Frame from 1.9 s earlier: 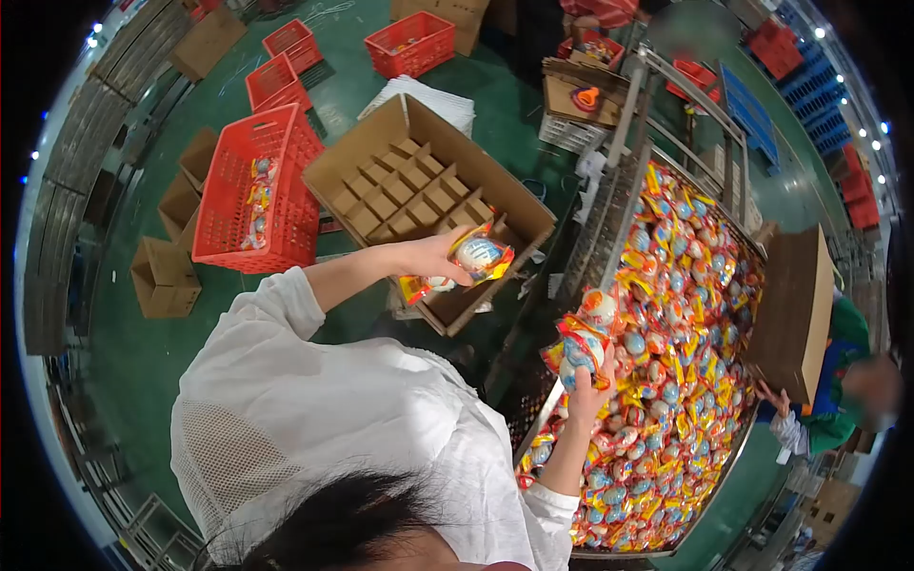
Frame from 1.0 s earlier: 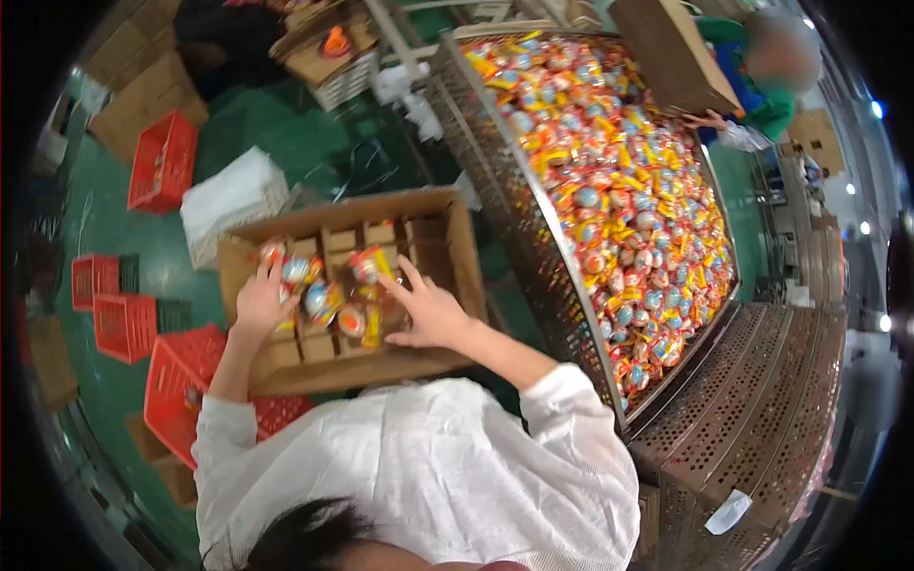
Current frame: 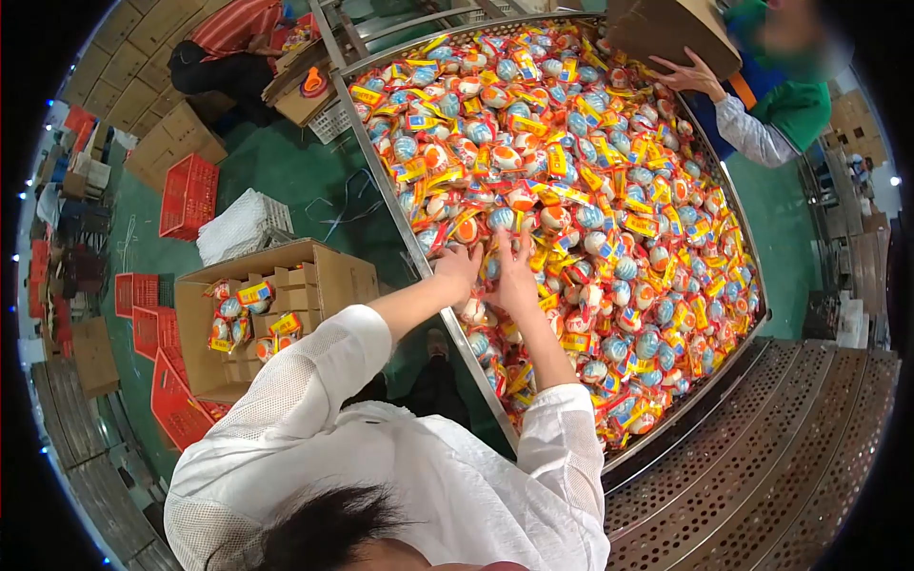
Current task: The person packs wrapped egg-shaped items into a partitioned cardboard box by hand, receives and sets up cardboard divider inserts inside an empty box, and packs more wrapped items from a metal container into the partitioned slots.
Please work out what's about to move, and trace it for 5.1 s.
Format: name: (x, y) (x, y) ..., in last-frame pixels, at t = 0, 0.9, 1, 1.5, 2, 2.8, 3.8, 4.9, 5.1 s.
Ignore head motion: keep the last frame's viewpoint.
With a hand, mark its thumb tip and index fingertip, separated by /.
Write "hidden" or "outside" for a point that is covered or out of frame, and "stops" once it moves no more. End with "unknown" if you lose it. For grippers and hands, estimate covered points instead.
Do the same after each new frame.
stack of cardboard sheets: (671, 31) (671, 31) (671, 31) (671, 31) (671, 31) (671, 31) (427, 49) (446, 61) (371, 62)
handful of wrapped toy eggs: (488, 260) (517, 247) (510, 253) (540, 278) (458, 257) (293, 309) hidden hidden hidden
left hand: (454, 309)/(475, 246) (487, 251)/(540, 221) (494, 250)/(535, 223) (509, 278)/(550, 246) (379, 280)/(393, 223) (250, 359)/(251, 325) (334, 78)/(352, 73) (291, 133)/(316, 119) (216, 183)/(245, 156)
right hand: (488, 294)/(499, 228) (496, 282)/(511, 250) (496, 282)/(510, 250) (507, 298)/(536, 278) (390, 301)/(394, 267) (291, 327)/(283, 299) (555, 98)/(544, 109) (379, 124)/(368, 125) (288, 186)/(288, 185)

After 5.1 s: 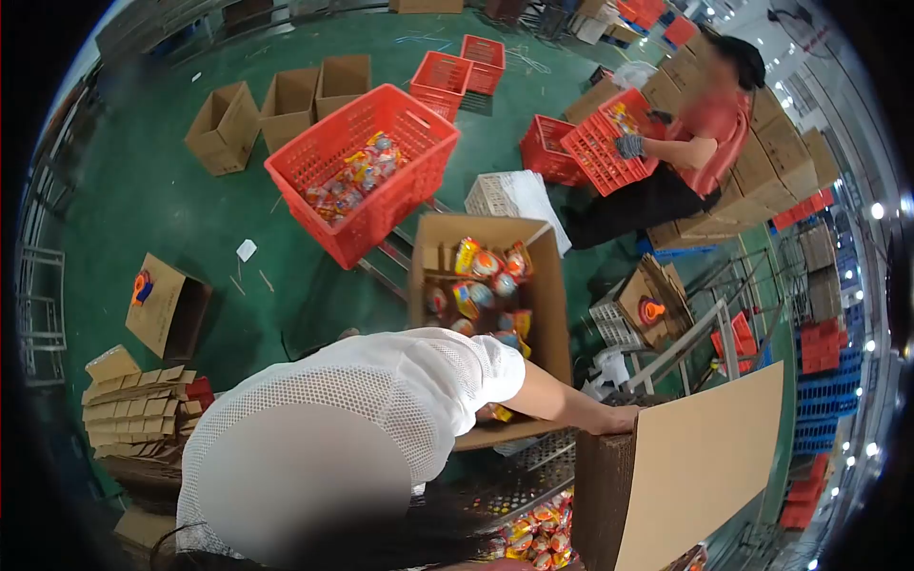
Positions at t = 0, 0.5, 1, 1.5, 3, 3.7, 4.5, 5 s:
stack of cardboard sheets: (683, 474) (522, 141) (351, 63) (338, 119) (335, 141) stops
partitioned cardboard box: (488, 314) (488, 314) (488, 314) (488, 314) (488, 314) (491, 336) (475, 359) (475, 359)
left hand: (667, 423)/(665, 417) (459, 112)/(482, 129) (307, 133)/(322, 138) (320, 195)/(327, 200) (371, 305)/(377, 300) (425, 351)/(432, 343) (574, 506)/(601, 496) (594, 486)/(609, 479)
right hand: (634, 454)/(627, 429) (541, 265)/(524, 249) (470, 117)/(448, 124) (435, 115)/(416, 127) (544, 428)/(552, 429) (494, 452)/(484, 463) (522, 512)/(562, 519) (544, 512)/(558, 513)

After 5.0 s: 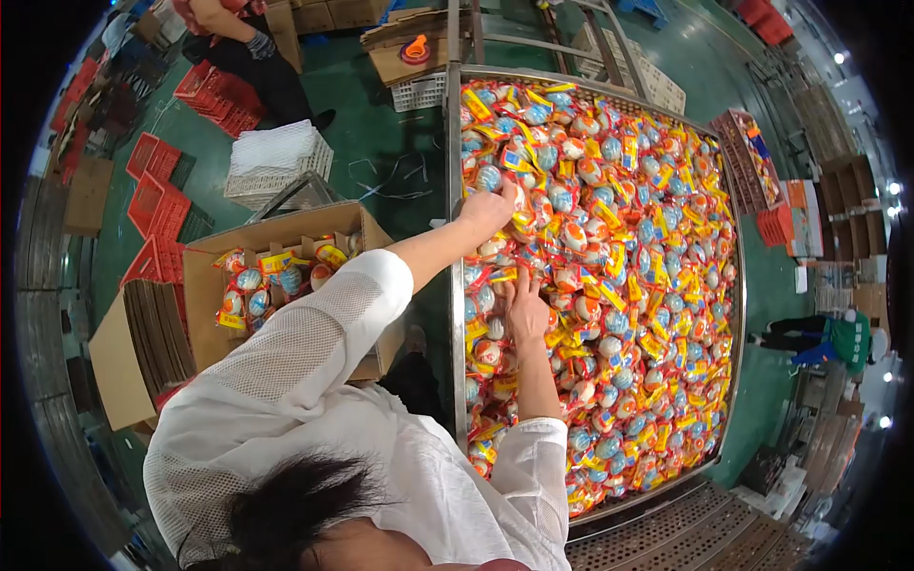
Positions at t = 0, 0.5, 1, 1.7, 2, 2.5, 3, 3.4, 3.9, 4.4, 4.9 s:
handful of wrapped toy eggs: (503, 190) (505, 193) (483, 185) (263, 306) (265, 307) hidden hidden hidden hidden hidden hidden
handful of wrapped toy eggs: (520, 280) (527, 295) (567, 295) (314, 321) (305, 323) stops
wrapped toy egg: hidden hidden hidden hidden hidden hidden hidden (517, 320) (542, 354) (358, 333) (324, 352)
blue wrapped toy egg: hidden hidden hidden hidden hidden hidden hidden (257, 315) (239, 319) (239, 347) (234, 358)
left hand: (497, 212)/(501, 187) (499, 218)/(496, 221) (457, 200)/(439, 198) (248, 345)/(242, 322) (225, 361)/(224, 349) (254, 335)/(253, 296) (252, 321)/(268, 290) (258, 336)/(259, 297) (230, 315)/(241, 320) (233, 349)/(237, 345) (231, 358)/(232, 358)
right hand: (505, 284)/(522, 266) (520, 295)/(524, 284) (576, 287)/(575, 276) (308, 352)/(309, 323) (366, 356)/(362, 335) (432, 285)/(444, 261) (512, 328)/(527, 310) (514, 336)/(528, 323) (531, 363)/(554, 350) (363, 344)/(371, 312) (338, 357)/(332, 347)

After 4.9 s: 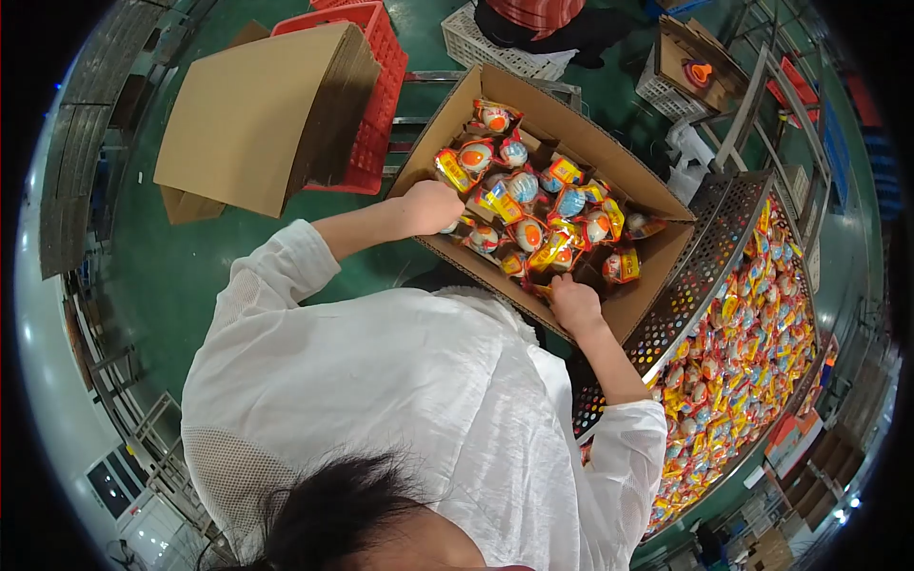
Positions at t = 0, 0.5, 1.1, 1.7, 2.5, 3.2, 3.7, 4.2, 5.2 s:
blue wrapped toy egg: (520, 187) (520, 187) (524, 188) (527, 190) (508, 181) (505, 205) (506, 204) hidden hidden
orange and white wrapped toy egg: hidden hidden hidden hidden hidden hidden hidden (536, 205) (602, 295)
left hand: (439, 217)/(436, 216) (444, 230)/(445, 226) (501, 225)/(527, 187) (502, 219)/(536, 180) (497, 197)/(520, 172) (484, 213)/(515, 197) (490, 217)/(517, 193) (525, 192)/(528, 190) (605, 244)/(611, 260)
right hand: (558, 304)/(558, 290) (542, 298)/(549, 290) (564, 266)/(553, 240) (566, 271)/(564, 257) (526, 252)/(529, 225) (560, 240)/(603, 215) (562, 234)/(602, 210) (534, 219)/(546, 194) (607, 335)/(631, 305)

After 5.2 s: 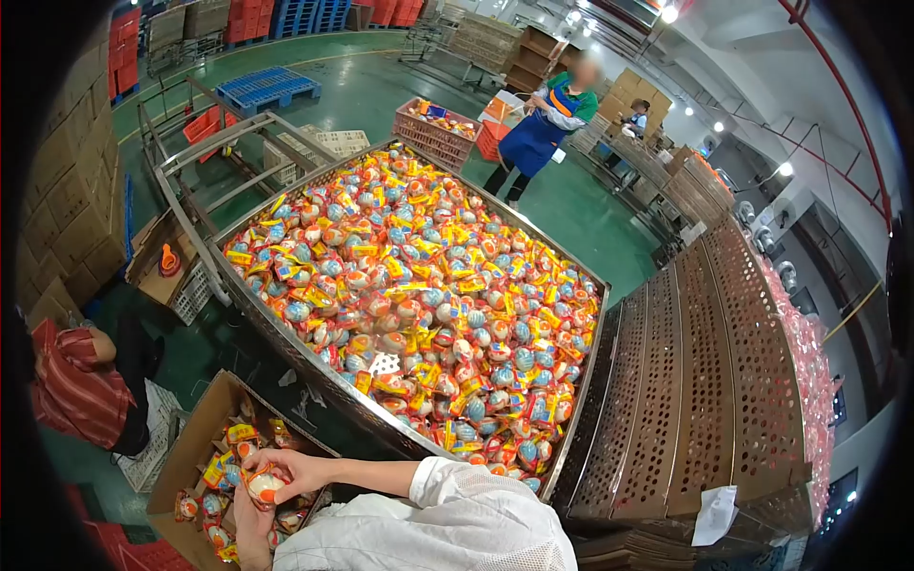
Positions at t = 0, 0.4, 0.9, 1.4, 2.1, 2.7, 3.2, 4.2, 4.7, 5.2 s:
orange and white wrapped toy egg: (266, 487) (274, 489) (278, 483) (272, 465) (278, 462) (277, 468) (282, 474) (281, 479) (293, 483) (297, 472)
left hand: (237, 473)/(252, 463) (251, 477)/(262, 465) (257, 475)/(269, 464) (258, 479)/(253, 467) (261, 475)/(263, 471) (262, 482)/(266, 479) (279, 487)/(274, 483) (266, 491)/(253, 481) (299, 501)/(288, 484) (322, 506)/(310, 489)
right hand: (277, 501)/(258, 475) (291, 505)/(267, 479) (292, 500)/(265, 463) (281, 483)/(260, 443) (283, 480)/(268, 446) (283, 475)/(264, 450) (288, 472)/(269, 462) (288, 495)/(266, 473) (298, 499)/(281, 472) (299, 488)/(284, 453)

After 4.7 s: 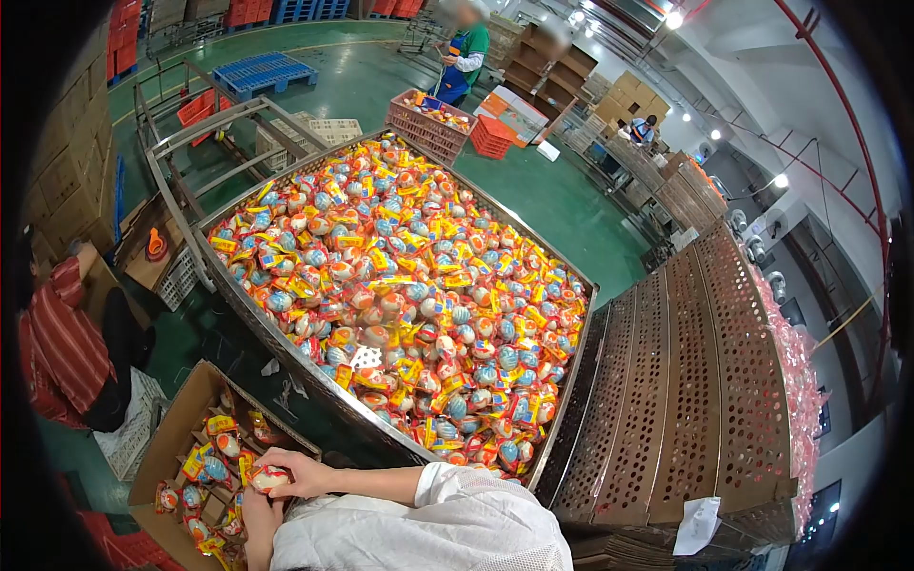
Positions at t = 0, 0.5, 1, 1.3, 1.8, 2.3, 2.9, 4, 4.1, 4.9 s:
orange and white wrapped toy egg: (270, 478) (274, 467) (277, 468) (275, 470) (275, 469) (276, 469) (267, 474) (186, 526) (172, 521) (180, 511)
left hand: (277, 496)/(266, 479) (300, 502)/(288, 484) (309, 499)/(295, 482) (310, 502)/(294, 485) (312, 497)/(294, 482) (312, 489)/(296, 474) (300, 509)/(285, 496) (240, 561)/(232, 565) (230, 556)/(214, 556) (197, 545)/(189, 543)
right hand: (275, 495)/(258, 466) (276, 483)/(262, 448) (279, 484)/(264, 451) (279, 487)/(264, 455) (278, 485)/(262, 454) (277, 485)/(261, 455) (273, 487)/(258, 461) (197, 535)/(180, 519) (181, 531)/(165, 515) (191, 519)/(178, 519)

